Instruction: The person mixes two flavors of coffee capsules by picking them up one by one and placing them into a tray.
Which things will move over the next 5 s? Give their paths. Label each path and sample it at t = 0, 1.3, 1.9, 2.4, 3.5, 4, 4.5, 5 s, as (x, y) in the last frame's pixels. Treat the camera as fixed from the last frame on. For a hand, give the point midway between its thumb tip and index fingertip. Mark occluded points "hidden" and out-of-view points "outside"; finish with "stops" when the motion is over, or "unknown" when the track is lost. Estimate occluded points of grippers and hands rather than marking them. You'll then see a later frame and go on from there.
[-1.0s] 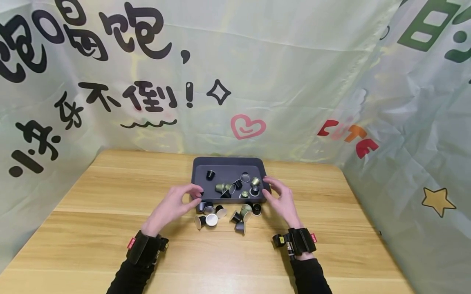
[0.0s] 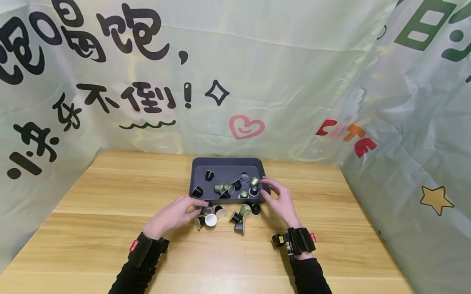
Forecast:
gray-purple coffee capsule: (199, 208) (196, 212) (188, 212) (185, 211) (189, 204) (192, 195) (197, 189) (203, 181)
left hand: (206, 210) (199, 212) (192, 215) (189, 215) (197, 209) (200, 198) (205, 191) (211, 181)

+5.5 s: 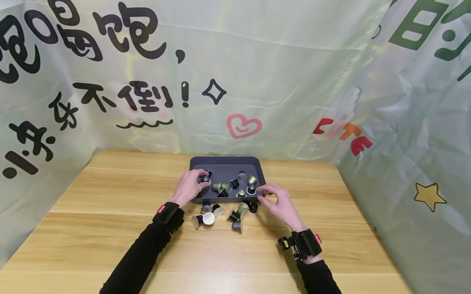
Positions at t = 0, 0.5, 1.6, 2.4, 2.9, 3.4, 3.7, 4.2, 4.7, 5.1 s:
black coffee capsule: (253, 207) (253, 207) (253, 207) (253, 208) (253, 208) (253, 209) (256, 211) (256, 209) (254, 200) (253, 190)
left hand: (212, 179) (211, 179) (197, 185) stops
right hand: (262, 195) (263, 201) (255, 207) (254, 208) (255, 209) (256, 210) (258, 212) (258, 212) (255, 200) (255, 191)

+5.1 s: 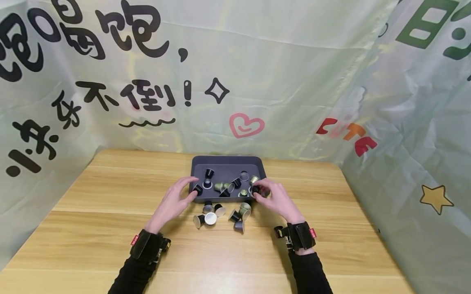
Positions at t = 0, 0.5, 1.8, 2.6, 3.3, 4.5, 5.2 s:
black coffee capsule: (255, 190) (255, 177) (253, 171) stops
gray-purple coffee capsule: (208, 207) (208, 207) (208, 207) (206, 209) (188, 212) (177, 189) (186, 186)
left hand: (200, 186) (199, 186) (207, 196) (210, 211) (192, 215) (182, 189) (193, 185)
right hand: (258, 191) (257, 177) (264, 181) (264, 186) (266, 187) unknown

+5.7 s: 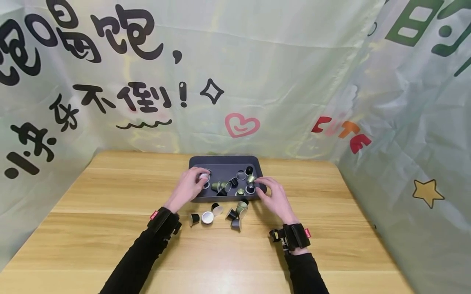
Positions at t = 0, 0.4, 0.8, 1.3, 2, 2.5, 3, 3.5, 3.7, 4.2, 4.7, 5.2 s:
gray-purple coffee capsule: (204, 177) (213, 174) (195, 170) stops
green coffee capsule: (242, 207) (242, 207) (242, 207) (242, 207) (240, 209) (240, 208) (241, 208) (241, 208) (240, 208) (241, 205) (242, 199) (241, 193)
left hand: (212, 176) (220, 172) (214, 171) (194, 184) (195, 187) stops
right hand: (260, 186) (260, 185) (260, 186) (251, 203) (247, 213) (246, 214) (247, 217) (248, 217) (248, 217) (247, 211) (248, 205) (245, 195)

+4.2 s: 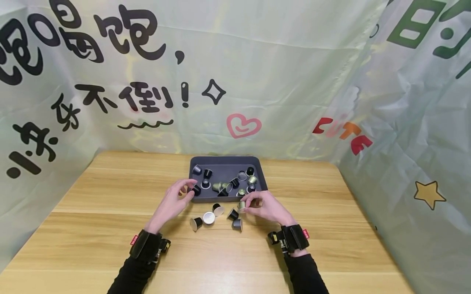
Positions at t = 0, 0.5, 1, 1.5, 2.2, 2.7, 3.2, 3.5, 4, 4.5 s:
green coffee capsule: (242, 205) (243, 200) (242, 193) (242, 182) (232, 171) (230, 176) stops
left hand: (198, 189) (198, 188) (198, 189) (198, 189) (197, 189) (198, 189) (204, 198) (206, 207) (205, 217) (205, 222)
right hand: (249, 212) (249, 205) (247, 195) (244, 182) (233, 170) (245, 174) (256, 184) (256, 185) stops

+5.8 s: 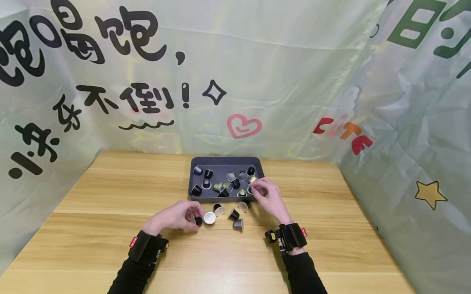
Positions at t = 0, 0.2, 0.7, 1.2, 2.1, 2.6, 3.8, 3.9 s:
black coffee capsule with silver lid: (198, 221) (197, 221) (195, 217) (196, 211) (206, 180) (217, 171) (222, 171) (222, 171)
left hand: (204, 225) (203, 225) (204, 221) (205, 212) (215, 183) (224, 172) (214, 171) (210, 175)

